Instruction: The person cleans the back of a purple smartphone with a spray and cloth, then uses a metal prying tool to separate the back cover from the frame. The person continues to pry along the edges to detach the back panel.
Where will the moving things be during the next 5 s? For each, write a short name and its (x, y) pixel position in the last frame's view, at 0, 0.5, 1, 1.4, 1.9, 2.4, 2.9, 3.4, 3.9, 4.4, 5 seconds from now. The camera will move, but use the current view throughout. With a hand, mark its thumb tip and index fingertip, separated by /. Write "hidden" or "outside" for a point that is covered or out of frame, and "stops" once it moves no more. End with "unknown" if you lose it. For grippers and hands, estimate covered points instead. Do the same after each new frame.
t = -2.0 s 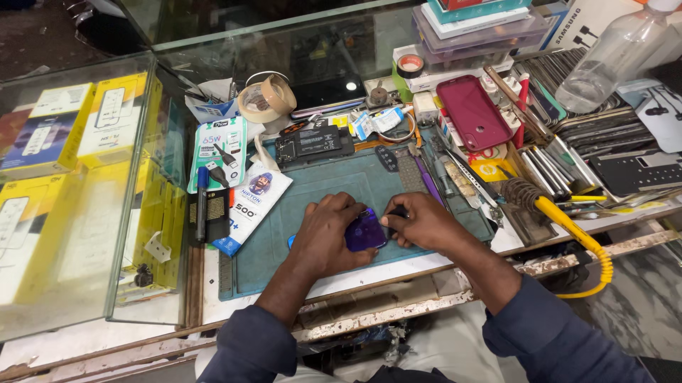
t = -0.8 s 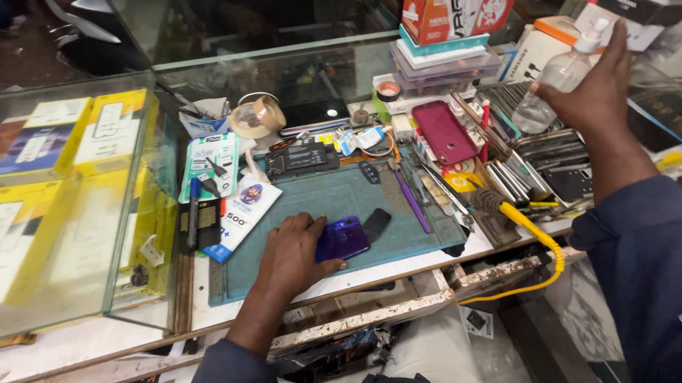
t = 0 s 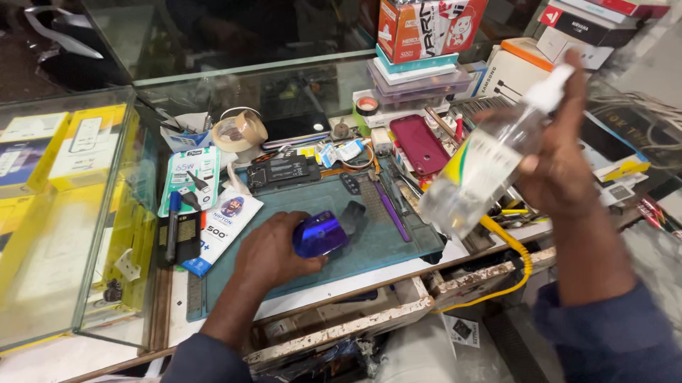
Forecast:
purple smartphone: (318, 235) (302, 224) (309, 226) (310, 229) (311, 231) (311, 230) (311, 231) (305, 239) (308, 245) (313, 256) (333, 348)
purple phone back cover: (319, 235) (304, 224) (310, 226) (311, 229) (312, 230) (312, 230) (312, 231) (306, 238) (309, 245) (314, 256) (334, 347)
flat black and metal prying tool: (351, 216) (332, 199) (339, 199) (340, 197) (339, 200) (338, 201) (338, 203) (333, 214) (336, 224) (355, 236) (387, 325)
clear spray bottle: (488, 165) (418, 253) (389, 257) (386, 266) (386, 267) (386, 268) (386, 267) (538, 112) (516, 103) (456, 128) (456, 128)
left hand: (320, 265)/(305, 222) (309, 254)/(285, 212) (318, 256)/(290, 213) (317, 261)/(289, 216) (320, 262)/(290, 217) (321, 261)/(292, 218) (320, 261)/(291, 219) (313, 266)/(292, 229) (314, 271)/(296, 235) (320, 292)/(311, 236) outside/(326, 319)
right hand: (516, 163)/(570, 64) (449, 225)/(414, 148) (362, 255)/(358, 185) (350, 264)/(342, 202) (349, 265)/(344, 202) (350, 265)/(346, 203) (350, 266)/(351, 198) (524, 94)/(612, 14) (501, 96)/(574, 35) (369, 261)/(380, 215) (371, 323)/(375, 340)

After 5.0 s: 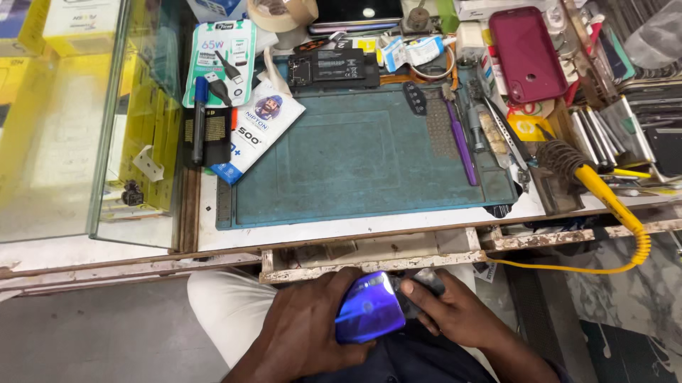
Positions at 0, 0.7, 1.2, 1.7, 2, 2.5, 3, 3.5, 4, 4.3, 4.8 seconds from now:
purple smartphone: (364, 310) (370, 325) (372, 317) (375, 316) (375, 318) (378, 322) (380, 322) (382, 325) (387, 332) (388, 336) (402, 350)
purple phone back cover: (365, 310) (371, 325) (373, 317) (376, 316) (376, 318) (379, 322) (381, 322) (383, 325) (388, 332) (389, 336) (403, 350)
flat black and metal prying tool: (421, 287) (422, 320) (416, 306) (416, 301) (417, 311) (412, 297) (410, 287) (417, 299) (413, 290) (414, 293) (415, 283)
left hand: (366, 349)/(360, 278) (365, 364)/(372, 277) (363, 355)/(371, 271) (367, 356)/(372, 271) (369, 352)/(372, 271) (367, 358)/(374, 274) (367, 357)/(373, 275) (372, 358)/(376, 276) (368, 365)/(380, 286) (370, 368)/(383, 290) (387, 376)/(405, 297)
right hand: (406, 286)/(405, 300) (408, 323)/(410, 322) (403, 306)/(409, 313) (403, 299)/(404, 305) (403, 313)/(405, 312) (397, 294)/(393, 300) (392, 283)/(390, 300) (399, 299)/(400, 315) (396, 291)/(400, 301) (397, 295)/(405, 306) (399, 282)/(417, 298)

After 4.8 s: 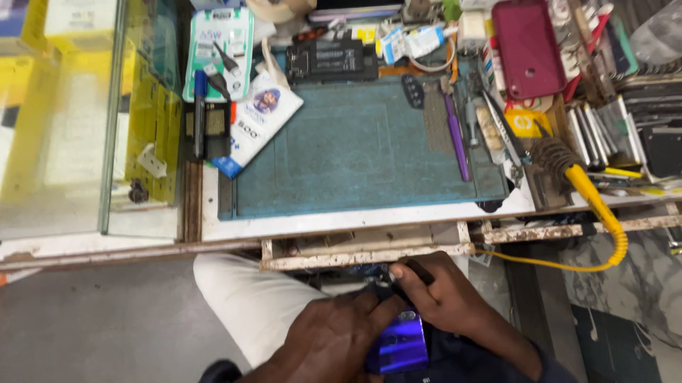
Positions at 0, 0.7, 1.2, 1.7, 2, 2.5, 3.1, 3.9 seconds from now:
purple smartphone: (395, 344) (370, 310) (378, 316) (381, 324) (381, 325) (384, 336) (386, 332) (392, 338)
purple phone back cover: (396, 344) (371, 310) (379, 316) (382, 324) (382, 325) (385, 336) (387, 332) (393, 338)
flat black and metal prying tool: (413, 272) (433, 294) (421, 288) (415, 276) (408, 276) (402, 280) (414, 281) (408, 285)
left hand: (379, 367)/(401, 291) (365, 344)/(368, 259) (364, 360)/(376, 268) (363, 369)/(380, 274) (362, 372)/(377, 275) (358, 371)/(378, 290) (360, 365)/(377, 297) (368, 365)/(389, 306)
right hand: (397, 271)/(415, 286) (413, 300)/(415, 311) (401, 289)/(398, 299) (400, 286)/(403, 306) (399, 282)/(397, 295) (393, 288)/(411, 294) (417, 294)/(436, 298) (406, 300)/(424, 304)

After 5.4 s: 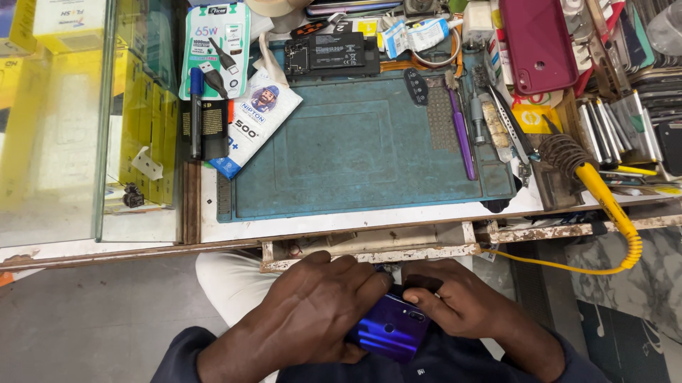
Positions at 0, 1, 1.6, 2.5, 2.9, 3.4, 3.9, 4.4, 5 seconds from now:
purple smartphone: (387, 327) (388, 324) (388, 324) (359, 261) (363, 269) (368, 275) (367, 277) stops
purple phone back cover: (387, 327) (388, 324) (388, 324) (359, 261) (363, 269) (368, 275) (367, 277) stops
flat black and metal prying tool: (416, 282) (410, 272) (411, 276) (416, 269) (414, 282) (419, 291) (421, 292) (417, 304) (417, 310)
left hand: (355, 355)/(374, 291) (359, 349)/(375, 286) (358, 347)/(370, 287) (360, 233)/(335, 202) (364, 230)/(334, 207) (372, 233)/(339, 217) (371, 237)/(337, 227) (366, 238)/(334, 231) (375, 242)/(337, 232)
right hand: (410, 297)/(402, 284) (412, 288)/(395, 279) (413, 291)/(408, 286) (388, 294)/(387, 263) (386, 307)/(381, 271) (397, 307)/(389, 283) (405, 309)/(408, 310) (407, 318)/(417, 315) (408, 317)/(429, 323)

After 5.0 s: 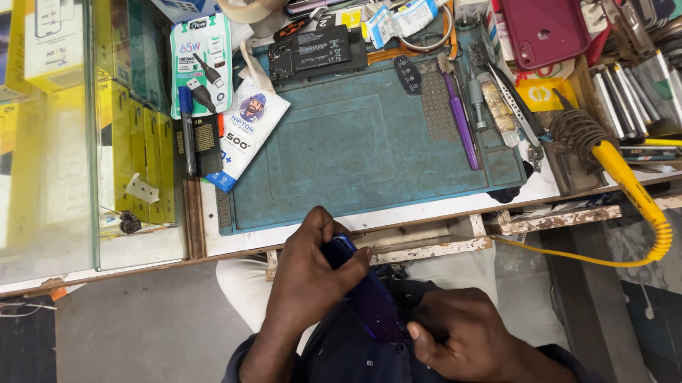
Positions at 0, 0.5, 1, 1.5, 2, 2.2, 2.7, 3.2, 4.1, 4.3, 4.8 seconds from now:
purple smartphone: (365, 293) (370, 288) (372, 294) (377, 296) (381, 298) (382, 296) (382, 301) (383, 301) (378, 292) (378, 290) (379, 282)
purple phone back cover: (365, 293) (370, 288) (372, 294) (377, 296) (381, 298) (382, 296) (382, 301) (381, 301) (376, 294) (376, 293) (371, 289)
flat black and metal prying tool: (421, 318) (437, 282) (400, 272) (405, 272) (409, 269) (413, 264) (412, 280) (409, 287) (411, 288) (410, 287) (417, 273)
left hand: (369, 252)/(327, 244) (371, 245)/(333, 241) (374, 244)/(337, 243) (380, 241)/(346, 243) (389, 242)/(356, 236) (388, 243)/(354, 235) (394, 250)/(358, 238) (394, 256)/(357, 241) (388, 257)/(351, 241) (386, 260)/(349, 243) (376, 259)/(342, 244)
right hand: (410, 327)/(434, 332) (421, 290)/(423, 295) (387, 286)/(401, 286) (393, 285)/(408, 288) (396, 284)/(429, 295) (400, 276)/(427, 282) (397, 291)/(420, 307) (396, 297)/(421, 305) (406, 299)/(428, 296) (404, 297)/(427, 298) (424, 270)/(421, 272)

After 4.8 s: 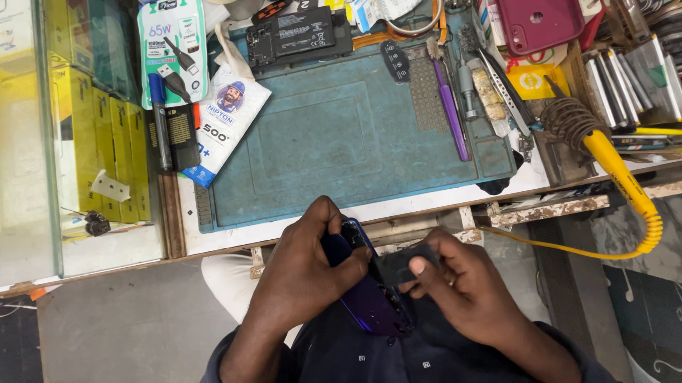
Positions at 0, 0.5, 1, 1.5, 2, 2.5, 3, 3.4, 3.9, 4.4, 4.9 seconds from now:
purple smartphone: (371, 280) (373, 278) (367, 277) (354, 276) (346, 262) (369, 273) (317, 234) (313, 228) (304, 225) (303, 227) (313, 228)
purple phone back cover: (362, 287) (364, 286) (361, 283) (352, 277) (345, 264) (369, 273) (317, 234) (313, 228) (320, 225) (346, 222) (398, 189)
flat black and metal prying tool: (408, 265) (412, 250) (448, 189) (498, 110) (498, 118) stops
left hand: (367, 255)/(331, 240) (364, 248)/(330, 237) (368, 241)/(335, 228) (343, 241)/(331, 203) (319, 227)/(318, 210) (286, 236)/(375, 232) (250, 227)/(329, 186) (253, 222)/(320, 178) (254, 216)/(328, 194) (251, 215)/(331, 190) (241, 223)/(327, 187)
right hand: (416, 264)/(412, 265) (427, 249)/(424, 249) (464, 193)/(465, 197) (502, 181)/(507, 139) (382, 286)/(369, 255) (355, 214)/(340, 162) (328, 261)/(343, 189) (318, 287)/(328, 196) (335, 251)/(339, 194) (371, 224)/(358, 204) (433, 190)/(421, 162)

